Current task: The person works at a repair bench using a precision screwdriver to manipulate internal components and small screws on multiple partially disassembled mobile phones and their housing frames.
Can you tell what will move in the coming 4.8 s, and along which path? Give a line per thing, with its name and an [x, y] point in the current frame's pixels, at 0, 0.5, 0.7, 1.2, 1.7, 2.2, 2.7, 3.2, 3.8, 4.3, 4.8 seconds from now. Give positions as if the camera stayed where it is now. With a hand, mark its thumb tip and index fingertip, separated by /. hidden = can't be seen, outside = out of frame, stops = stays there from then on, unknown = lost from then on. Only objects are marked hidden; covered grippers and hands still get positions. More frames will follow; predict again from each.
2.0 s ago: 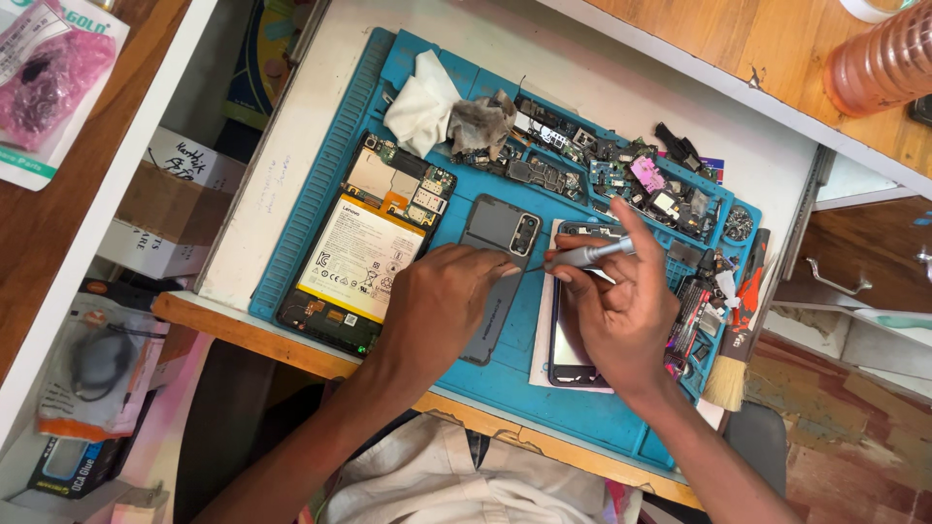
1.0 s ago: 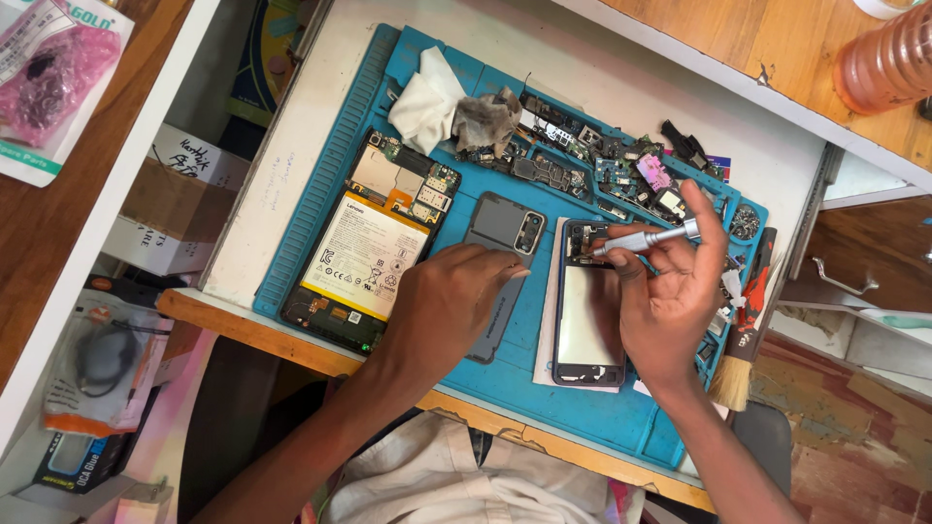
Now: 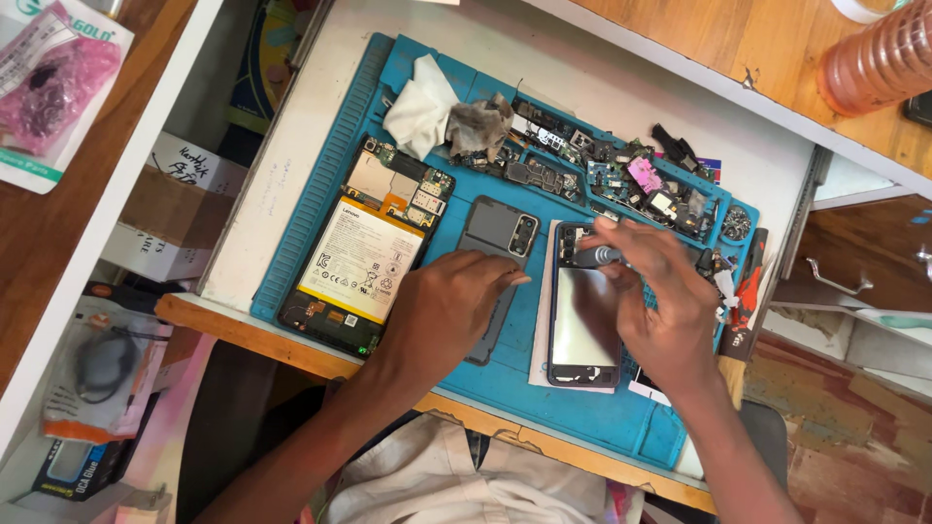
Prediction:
silver precision screwdriver: [591, 256] [584, 257] [586, 258] [617, 257] [598, 267] [663, 224] [645, 208] [635, 212] [628, 220] [594, 228] [590, 218]
left hand: [515, 284]/[508, 273] [519, 292]/[513, 280] [515, 292]/[514, 280] [512, 295]/[517, 286] [519, 300]/[518, 291] [516, 298]/[521, 287] [515, 298]/[521, 287] [517, 295]/[518, 287] [496, 269]/[504, 254] [467, 237]/[476, 225] [479, 241]/[482, 230]
right hand: [623, 269]/[601, 225] [610, 265]/[596, 227] [611, 264]/[598, 222] [588, 272]/[660, 200] [576, 281]/[642, 207] [638, 237]/[728, 170] [619, 217]/[696, 152] [610, 222]/[688, 162] [608, 230]/[677, 170] [595, 236]/[616, 189] [595, 224]/[603, 165]

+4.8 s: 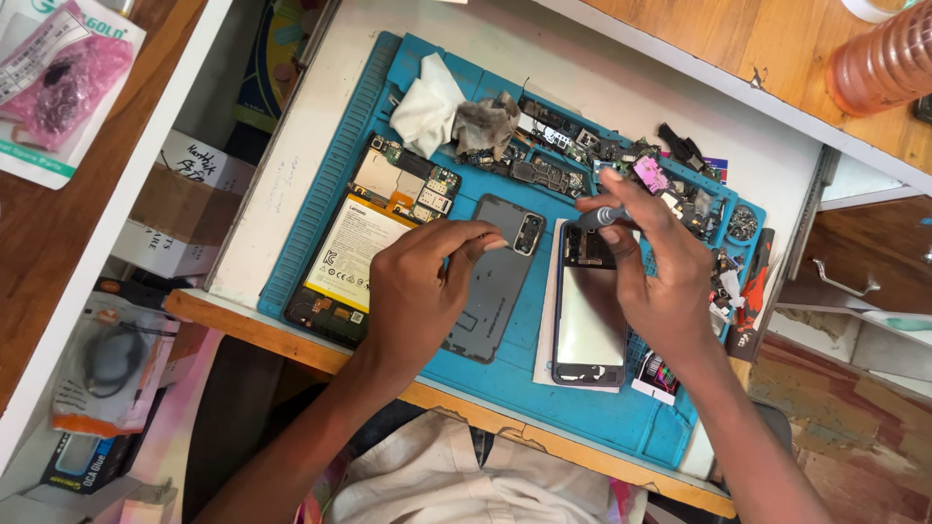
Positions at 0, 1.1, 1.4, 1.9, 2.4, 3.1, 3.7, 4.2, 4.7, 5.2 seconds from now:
silver precision screwdriver: [599, 218] [647, 208] [609, 242] [599, 244] [673, 209] [672, 205] [635, 230] [655, 208] [662, 205] [664, 206]
left hand: [488, 240]/[490, 229] [527, 288]/[520, 277] stops
right hand: [604, 224]/[613, 165] [611, 216]/[687, 160] [587, 262]/[656, 184] [577, 263]/[640, 183] [651, 212]/[726, 155] [641, 213]/[718, 152] [626, 233]/[661, 185] [644, 214]/[696, 148] [650, 210]/[713, 147] [652, 210]/[716, 148]

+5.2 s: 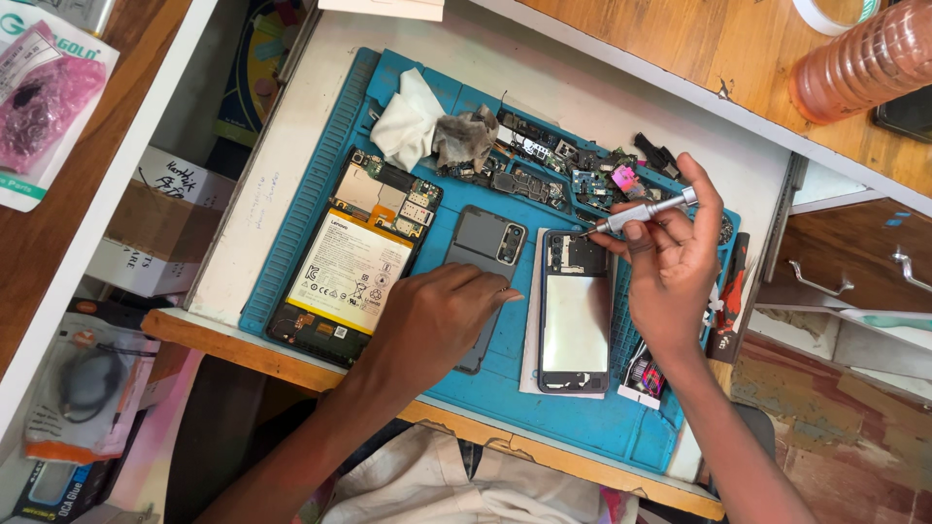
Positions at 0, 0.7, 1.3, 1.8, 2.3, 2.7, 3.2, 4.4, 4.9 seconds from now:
silver precision screwdriver: [639, 214] [643, 214] [625, 228] [608, 229] [603, 225] [608, 218] [611, 213] [633, 210] [618, 241]
left hand: [507, 303]/[502, 292] [490, 303]/[502, 292] [504, 306]/[499, 295] [501, 305]/[502, 295] [510, 304]/[491, 300] [510, 305]/[491, 301] [499, 336]/[514, 322] [517, 409]/[523, 405] [517, 409]/[527, 404]
right hand: [628, 218]/[686, 158] [634, 217]/[690, 162] [636, 237]/[655, 181] [611, 239]/[620, 192] [607, 229]/[614, 186] [620, 217]/[624, 170] [589, 230]/[627, 173] [606, 219]/[656, 165] [582, 405]/[581, 230]

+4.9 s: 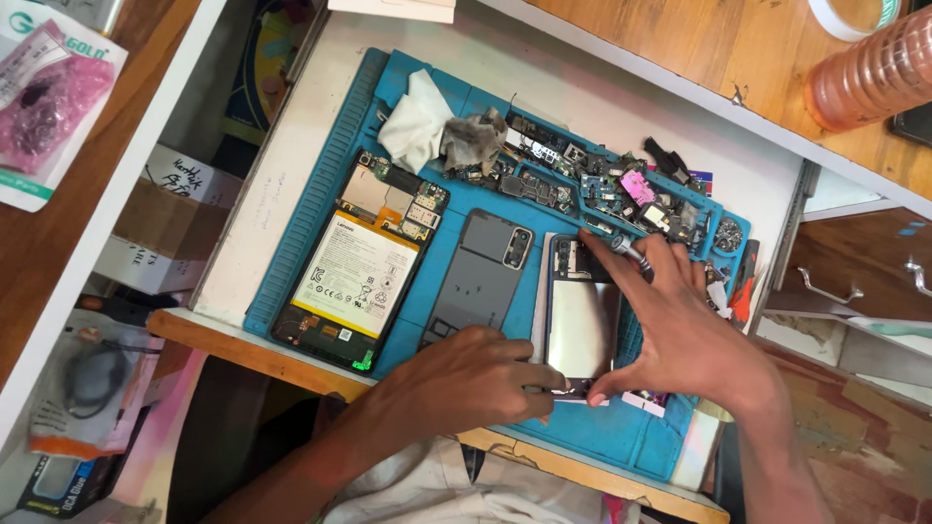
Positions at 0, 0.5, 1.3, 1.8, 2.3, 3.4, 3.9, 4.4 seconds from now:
silver precision screwdriver: [626, 250] [617, 248] [605, 262] [611, 277] [606, 279] [705, 225] [682, 217] [681, 217]
left hand: [522, 419]/[532, 413] [523, 421]/[537, 415] [526, 388]/[538, 378] [533, 352]/[541, 342] [539, 349]/[532, 337] [522, 357]/[532, 352] [525, 380]/[531, 379] [527, 382]/[533, 378]
right hand: [587, 415]/[589, 238] [587, 419]/[589, 238] [586, 421]/[584, 248] [614, 304]/[651, 192] [596, 295]/[639, 198] [699, 231]/[751, 175] [668, 218]/[730, 166] [663, 216]/[731, 163]

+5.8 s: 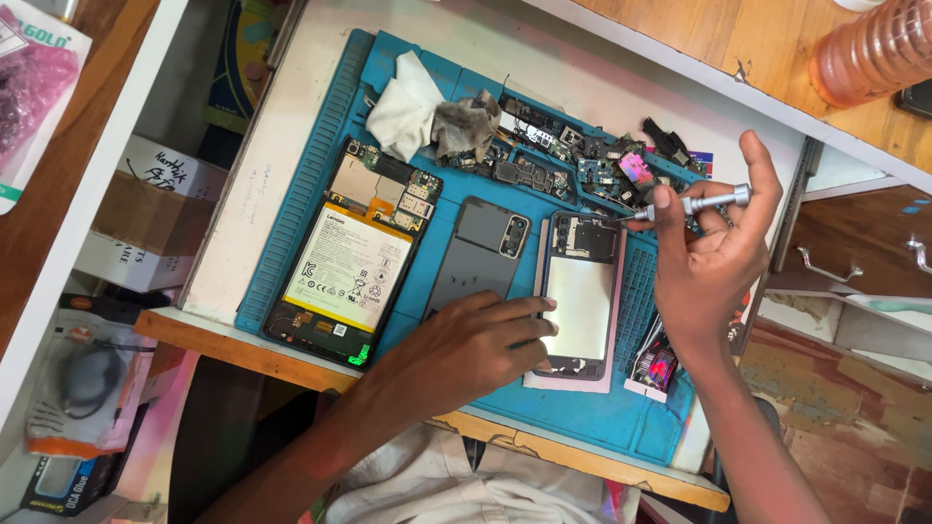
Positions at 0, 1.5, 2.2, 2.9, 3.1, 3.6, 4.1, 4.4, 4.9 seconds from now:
silver precision screwdriver: [687, 205] [657, 207] [647, 210] [646, 201] [642, 209] [647, 212] [696, 208] [648, 252] [620, 284]
left hand: [520, 365]/[530, 362] [519, 368]/[529, 363] [519, 365]/[530, 363] [528, 372]/[529, 361] [526, 372]/[531, 361] [526, 373]/[531, 364] [524, 362]/[539, 358] [537, 327]/[528, 312] [538, 329]/[528, 309]
right hand: [663, 194]/[745, 146] [656, 211]/[682, 153] [653, 210]/[661, 144] [644, 209]/[670, 139] [651, 213]/[655, 150] [639, 213]/[671, 159] [677, 211]/[756, 150] [632, 270]/[693, 179] [600, 302]/[661, 211]

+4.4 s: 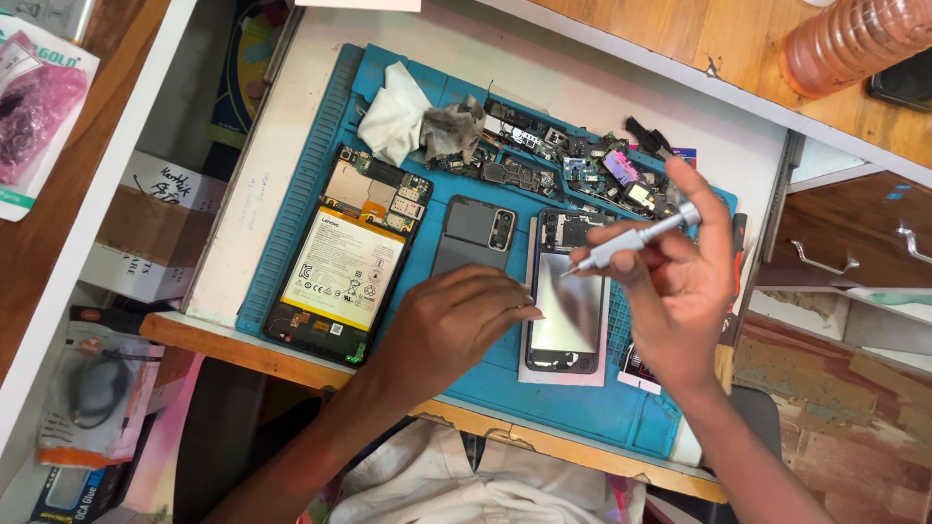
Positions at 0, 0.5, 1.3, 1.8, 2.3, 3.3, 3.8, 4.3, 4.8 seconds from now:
silver precision screwdriver: [633, 240] [607, 271] [623, 270] [616, 250] [605, 254] [681, 199] [682, 196] [676, 193] [673, 192]
left hand: [530, 318]/[522, 304] [532, 320]/[520, 301] [522, 313]/[518, 296] [521, 308]/[522, 290] [524, 309]/[525, 290] [514, 331]/[536, 319] [514, 330]/[534, 318] [508, 336]/[530, 322] [506, 335]/[528, 323]
right hand: [618, 257]/[674, 168] [588, 289]/[642, 199] [606, 290]/[673, 203] [616, 256]/[653, 181] [597, 259]/[635, 183] [658, 189]/[715, 143] [661, 186]/[715, 138] [655, 184]/[714, 131] [652, 181]/[709, 130]

